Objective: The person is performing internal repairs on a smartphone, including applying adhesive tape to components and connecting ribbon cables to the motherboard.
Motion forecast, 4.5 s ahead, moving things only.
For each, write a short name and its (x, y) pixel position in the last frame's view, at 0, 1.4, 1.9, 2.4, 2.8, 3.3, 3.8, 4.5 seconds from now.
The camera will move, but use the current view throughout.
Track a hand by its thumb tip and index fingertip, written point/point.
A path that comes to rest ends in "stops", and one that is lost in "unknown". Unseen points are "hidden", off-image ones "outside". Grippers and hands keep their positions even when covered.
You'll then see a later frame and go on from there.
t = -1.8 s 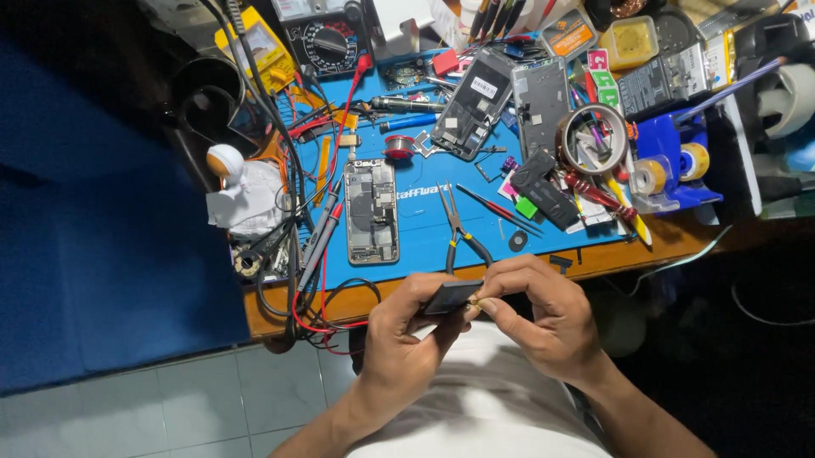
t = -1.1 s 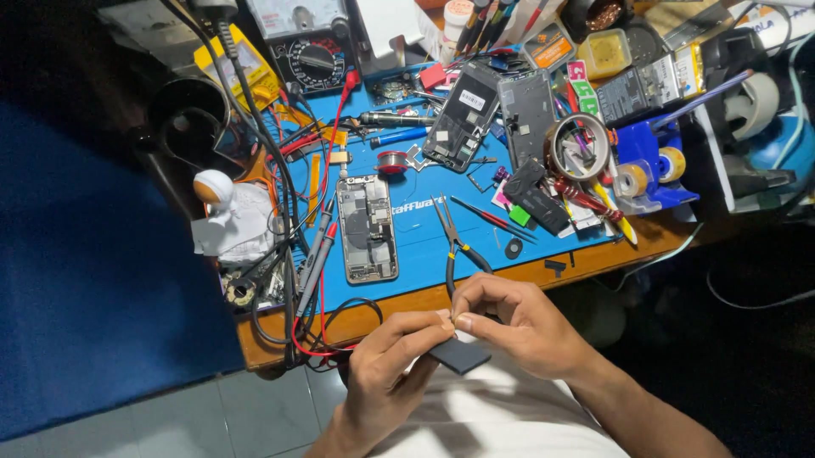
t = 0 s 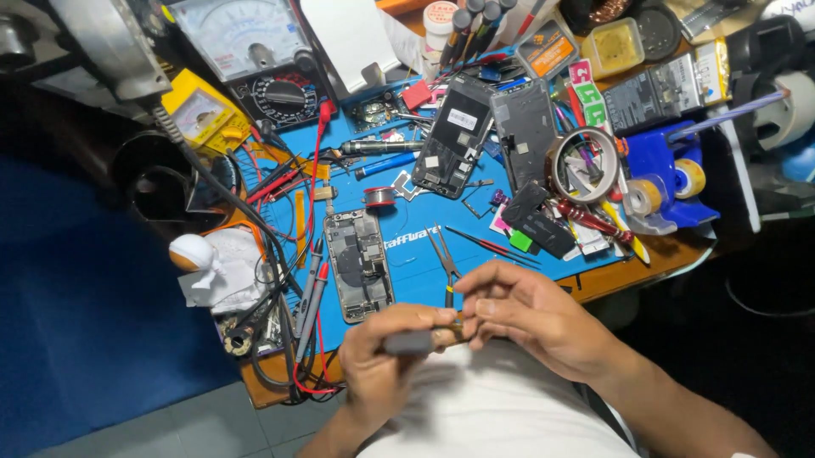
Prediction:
black phone battery with blue lettering: (411, 342) (385, 276) (434, 329) (481, 336) (478, 322) (455, 318) (452, 323) (471, 329)
left hand: (440, 345)/(426, 324) (422, 298)/(406, 286) (420, 318)/(343, 283) (479, 344)/(478, 326) (471, 320)/(472, 309) (456, 297)/(453, 273) (445, 288)/(444, 277) (438, 307)/(438, 288)
right hand: (478, 311)/(457, 292) (450, 295)/(445, 285) (479, 317)/(480, 315) (496, 346)/(492, 337) (489, 319)/(482, 310) (480, 305)/(482, 256) (472, 312)/(471, 264) (485, 340)/(473, 291)

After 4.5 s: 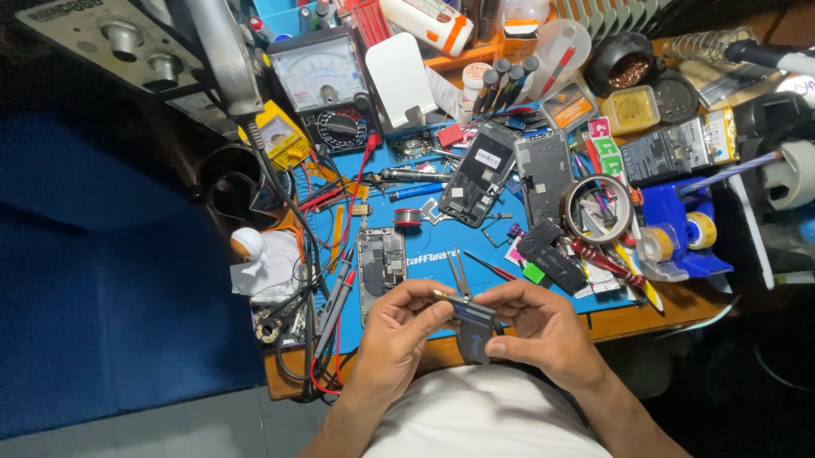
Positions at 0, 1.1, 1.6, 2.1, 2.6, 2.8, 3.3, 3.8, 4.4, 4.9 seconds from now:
black phone battery with blue lettering: (474, 333) (477, 314) (463, 324) (470, 344) (469, 340) (462, 338) (465, 339) (465, 345) (461, 343) (462, 285)
left hand: (446, 308)/(448, 292) (450, 307)/(450, 291) (451, 309)/(455, 299) (442, 305)/(441, 301) (438, 304)/(443, 301) (435, 307)/(439, 300) (442, 325)/(443, 299) (436, 318)/(441, 309) (432, 317)/(439, 311) (373, 317)/(357, 288)
right hand: (486, 346)/(480, 300) (481, 321)/(482, 303) (476, 319)/(471, 292) (470, 315)/(458, 274) (462, 325)/(458, 284) (460, 328)/(456, 288) (464, 327)/(458, 290) (461, 334)/(454, 297) (460, 335)/(453, 300) (469, 282)/(471, 262)

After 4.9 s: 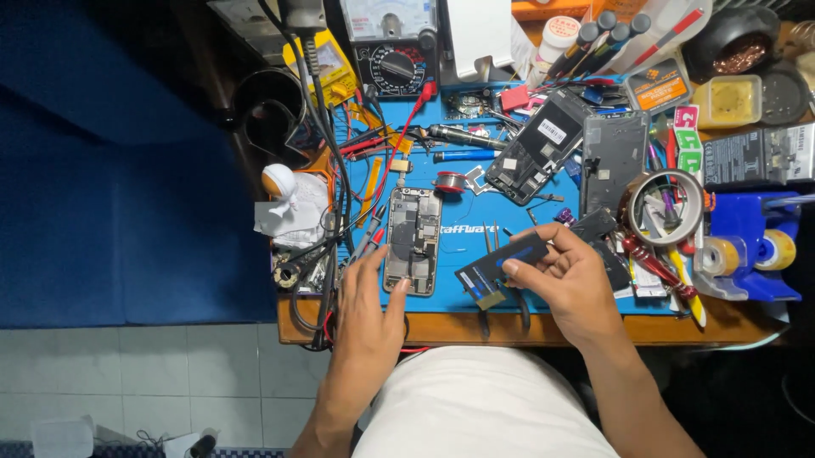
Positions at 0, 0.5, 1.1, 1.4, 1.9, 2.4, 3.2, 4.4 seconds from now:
black phone battery with blue lettering: (500, 266) (479, 250) (502, 234) (480, 228) (458, 187) (584, 205) (669, 224) (554, 299)
opened gold smartphone body: (413, 242) (413, 242) (414, 250) (418, 255) (410, 262) (465, 282) (463, 247) (488, 260)
left hand: (401, 282)/(387, 249) (443, 281)/(390, 233) (438, 300)/(376, 230) (398, 277)/(394, 245) (393, 279)/(391, 251) (453, 304)/(469, 248) (415, 249)/(533, 244) (473, 262)/(541, 254)
right hand: (510, 264)/(515, 244) (489, 246)/(497, 223) (526, 219)/(528, 193) (503, 218)/(502, 191) (484, 172)/(482, 141) (609, 179)/(602, 147) (697, 209)/(693, 173) (568, 307)/(513, 260)

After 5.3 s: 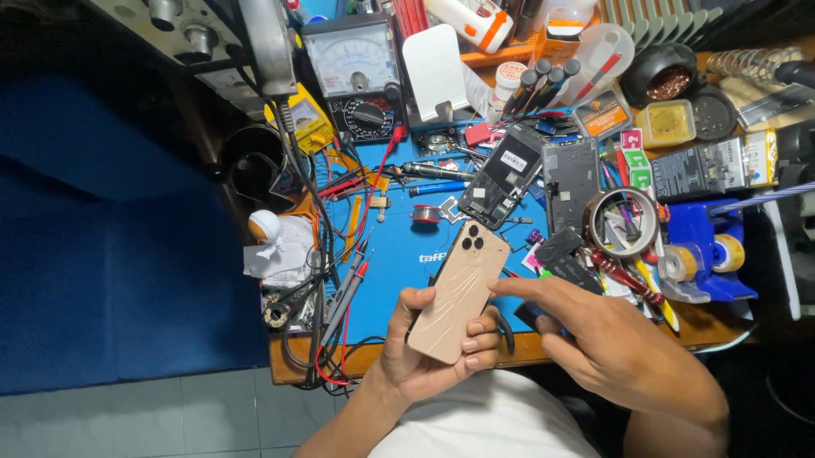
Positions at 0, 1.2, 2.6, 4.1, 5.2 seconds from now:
black phone battery with blue lettering: (535, 316) (605, 250) (486, 304) (479, 315) (475, 321)
opened gold smartphone body: (458, 293) (477, 294) (488, 330) (485, 331) (480, 324)
left hand: (434, 290)/(494, 289) (462, 297)/(471, 276) (411, 272)/(508, 290) (425, 276)/(508, 292) (428, 284)/(497, 287)
right hand: (546, 331)/(496, 289) (638, 233)/(641, 189) (509, 278)/(501, 251) (497, 288)/(489, 267) (493, 290)/(479, 267)

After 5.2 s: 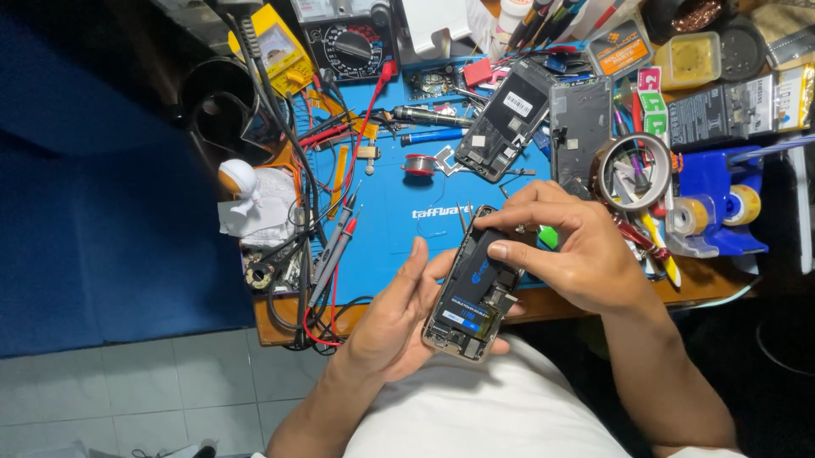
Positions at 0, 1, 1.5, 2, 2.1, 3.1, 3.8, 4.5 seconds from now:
black phone battery with blue lettering: (472, 282) (466, 274) (463, 280) (460, 279) (460, 279) (448, 247) (433, 246) (435, 249)
opened gold smartphone body: (478, 285) (473, 276) (473, 281) (470, 283) (472, 282) (454, 255) (439, 253) (440, 254)
left hand: (421, 243)/(496, 246) (456, 289)/(486, 240) (476, 343)/(480, 237) (469, 349)/(478, 239) (460, 335)/(475, 239) (447, 274)/(448, 214) (441, 274)/(444, 214) (449, 283)/(443, 219)
right hand: (492, 249)/(478, 223) (481, 244)/(475, 219) (477, 245)/(468, 218) (471, 243)/(459, 216) (471, 242)/(459, 216) (467, 305)/(473, 298) (473, 308)/(469, 298) (475, 309)/(468, 301)

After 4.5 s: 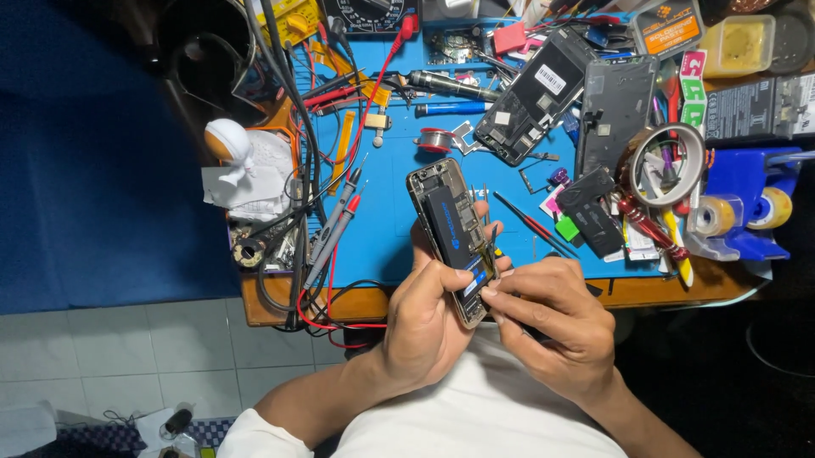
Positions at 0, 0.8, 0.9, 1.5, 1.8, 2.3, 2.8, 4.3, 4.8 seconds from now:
black phone battery with blue lettering: (452, 238) (477, 263) (486, 272) (512, 275) (512, 266) (501, 259) (491, 243) (486, 262) (490, 263)
opened gold smartphone body: (456, 243) (481, 268) (489, 276) (490, 272) (493, 270) (490, 269) (472, 251) (485, 267) (491, 268)
left hand: (466, 276)/(460, 203) (412, 232)/(498, 219) (426, 235)/(513, 232) (484, 285)/(505, 243) (501, 292)/(512, 235) (498, 296)/(509, 236) (469, 266)/(443, 191) (463, 291)/(463, 203) (470, 291)/(472, 205)
right hand: (492, 305)/(487, 298) (528, 267)/(537, 224) (509, 263)/(506, 200) (537, 232)/(525, 222) (533, 223)/(521, 211) (520, 212)/(510, 200) (519, 199)/(507, 183) (500, 220)/(484, 204) (487, 259)/(484, 199)

